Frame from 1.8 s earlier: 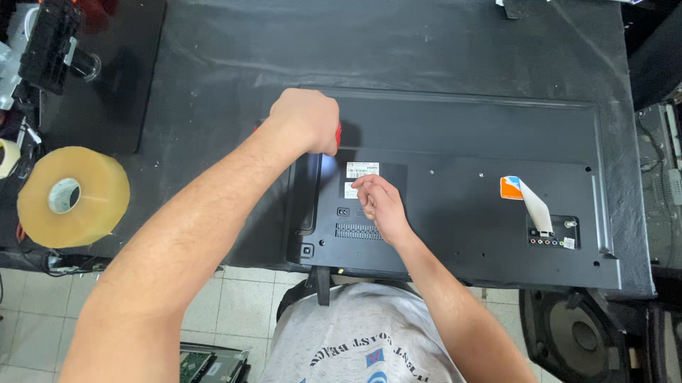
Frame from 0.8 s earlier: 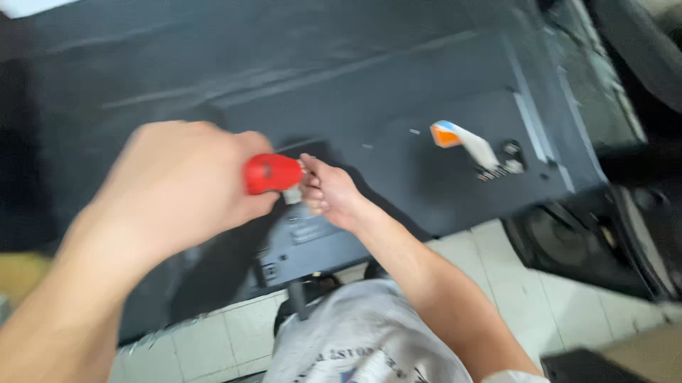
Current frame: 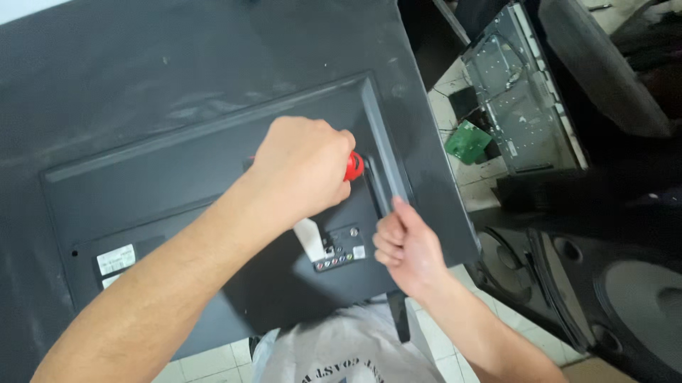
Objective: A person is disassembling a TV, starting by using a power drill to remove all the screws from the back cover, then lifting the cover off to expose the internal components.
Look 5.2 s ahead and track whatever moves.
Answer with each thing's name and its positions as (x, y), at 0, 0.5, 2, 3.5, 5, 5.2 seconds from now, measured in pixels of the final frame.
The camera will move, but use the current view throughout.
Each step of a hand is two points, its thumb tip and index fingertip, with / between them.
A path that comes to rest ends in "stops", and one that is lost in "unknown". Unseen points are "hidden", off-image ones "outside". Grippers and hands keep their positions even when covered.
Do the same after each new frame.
red cordless screwdriver: (352, 167) (365, 161) (295, 156) (298, 155) (291, 156) (286, 158)
left hand: (345, 174)/(329, 168) (346, 160)/(341, 168) (353, 158)/(357, 162) (361, 158)/(362, 162) (355, 167)/(358, 159) (354, 169)/(356, 156)
right hand: (397, 199)/(401, 236) (369, 178)/(371, 170) (363, 171)/(376, 190) (365, 169)/(380, 188) (362, 180)/(368, 160) (359, 181)/(367, 160)

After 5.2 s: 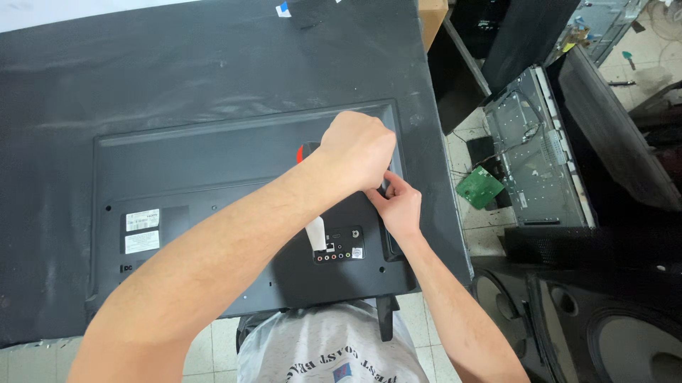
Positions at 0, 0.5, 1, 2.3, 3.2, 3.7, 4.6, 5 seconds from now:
red cordless screwdriver: (308, 152) (304, 157) (320, 231) (334, 253) (349, 243) stops
left hand: (365, 172)/(368, 161) (374, 173)/(373, 171) (372, 262)/(367, 269) (397, 262)/(393, 272) (402, 267)/(399, 278) (401, 257)/(397, 277) (401, 264)/(395, 274) (403, 265)/(395, 274)
right hand: (368, 189)/(378, 173) (382, 188)/(380, 196) (453, 261)/(447, 263) (397, 260)/(405, 280) stops

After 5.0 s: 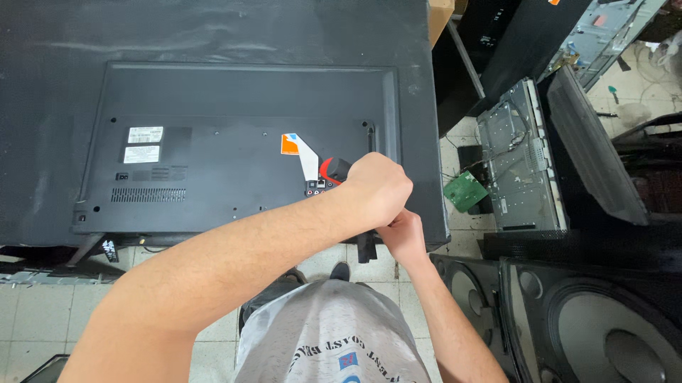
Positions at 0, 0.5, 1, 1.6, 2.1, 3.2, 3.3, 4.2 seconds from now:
red cordless screwdriver: (336, 170) (333, 169) (327, 164) (270, 149) (279, 155) (286, 153) (285, 153) (269, 145)
left hand: (387, 198)/(378, 206) (382, 195)/(374, 203) (369, 193)/(374, 208) (331, 175)/(327, 174) (335, 180)/(334, 182) (338, 176)/(339, 180) (338, 177)/(340, 180) (335, 169)/(335, 175)
right hand: (378, 220)/(387, 233) (377, 215)/(388, 232) (379, 215)/(386, 228) (375, 198)/(375, 199) (376, 197)/(375, 200) (348, 196)/(360, 207) (348, 199)/(364, 206) (367, 170)/(357, 180)

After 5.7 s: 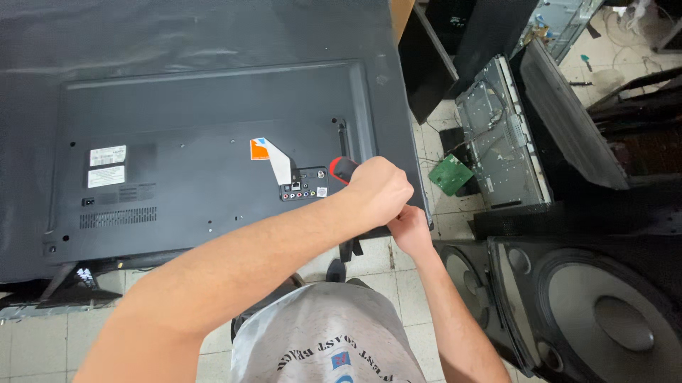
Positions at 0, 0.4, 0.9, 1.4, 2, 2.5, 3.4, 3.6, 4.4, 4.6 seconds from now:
red cordless screwdriver: (343, 169) (340, 171) (348, 172) (350, 171) (350, 170) (348, 170) (347, 171) (325, 168) (126, 357) (115, 347)
left hand: (388, 196)/(381, 202) (392, 195)/(381, 201) (396, 194)/(387, 203) (401, 193)/(390, 201) (398, 193)/(389, 200) (398, 192)/(388, 200) (399, 193)/(390, 202) (384, 193)/(383, 191) (110, 353)/(134, 341) (101, 341)/(124, 337)
right hand: (390, 215)/(393, 228) (385, 217)/(396, 229) (387, 217)/(394, 229) (387, 216)/(392, 228) (388, 217)/(391, 227) (387, 218)/(393, 229) (398, 212)/(400, 221) (403, 203)/(402, 211) (164, 267)/(191, 274) (113, 291)/(124, 285)

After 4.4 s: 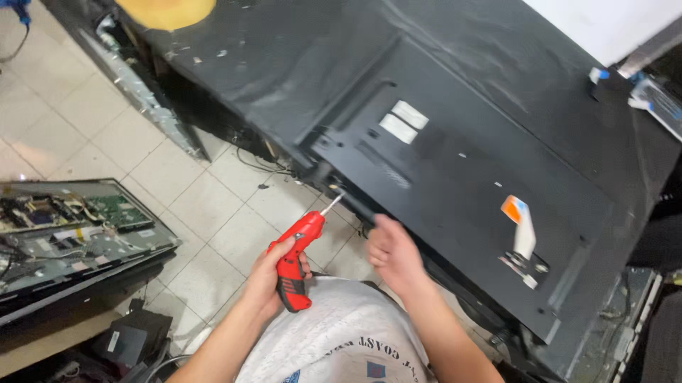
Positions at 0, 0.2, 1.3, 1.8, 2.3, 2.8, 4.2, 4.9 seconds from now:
red cordless screwdriver: (295, 251) (280, 231) (290, 204) (289, 202) (287, 204) (288, 205) (316, 252) (294, 219)
left hand: (293, 240)/(304, 244) (282, 220)/(286, 228) (295, 213)/(285, 194) (297, 213)/(284, 192) (295, 214)/(284, 195) (295, 211)/(289, 200) (304, 245)/(323, 249) (298, 218)/(295, 213)
right hand: (376, 217)/(393, 242) (314, 192)/(317, 193) (318, 171)/(317, 172) (323, 174)/(325, 179) (335, 172)/(328, 171) (334, 170)/(327, 166) (352, 214)/(376, 230) (317, 180)/(314, 179)

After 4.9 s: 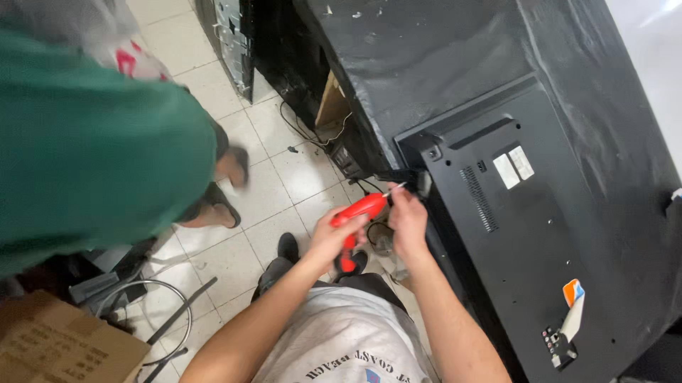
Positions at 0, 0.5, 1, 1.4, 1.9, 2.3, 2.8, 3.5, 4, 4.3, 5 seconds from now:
red cordless screwdriver: (357, 216) (367, 204) (370, 207) (370, 207) (369, 208) (374, 207) (368, 207) (368, 208) (363, 207) (347, 223) (322, 187)
left hand: (366, 219)/(357, 209) (374, 211)/(370, 199) (377, 211)/(375, 201) (377, 213)/(374, 200) (374, 214)/(371, 201) (376, 227)/(371, 194) (366, 222)/(371, 195) (374, 222)/(369, 199) (371, 210)/(364, 207) (355, 210)/(361, 222) (325, 179)/(335, 178)
right hand: (394, 188)/(389, 184) (411, 183)/(406, 178) (417, 181)/(410, 179) (415, 181)/(408, 179) (412, 182)/(406, 179) (414, 186)/(404, 180) (426, 179)/(420, 174) (415, 179)/(412, 168) (418, 186)/(413, 179) (421, 198)/(410, 190) (405, 200)/(403, 202)

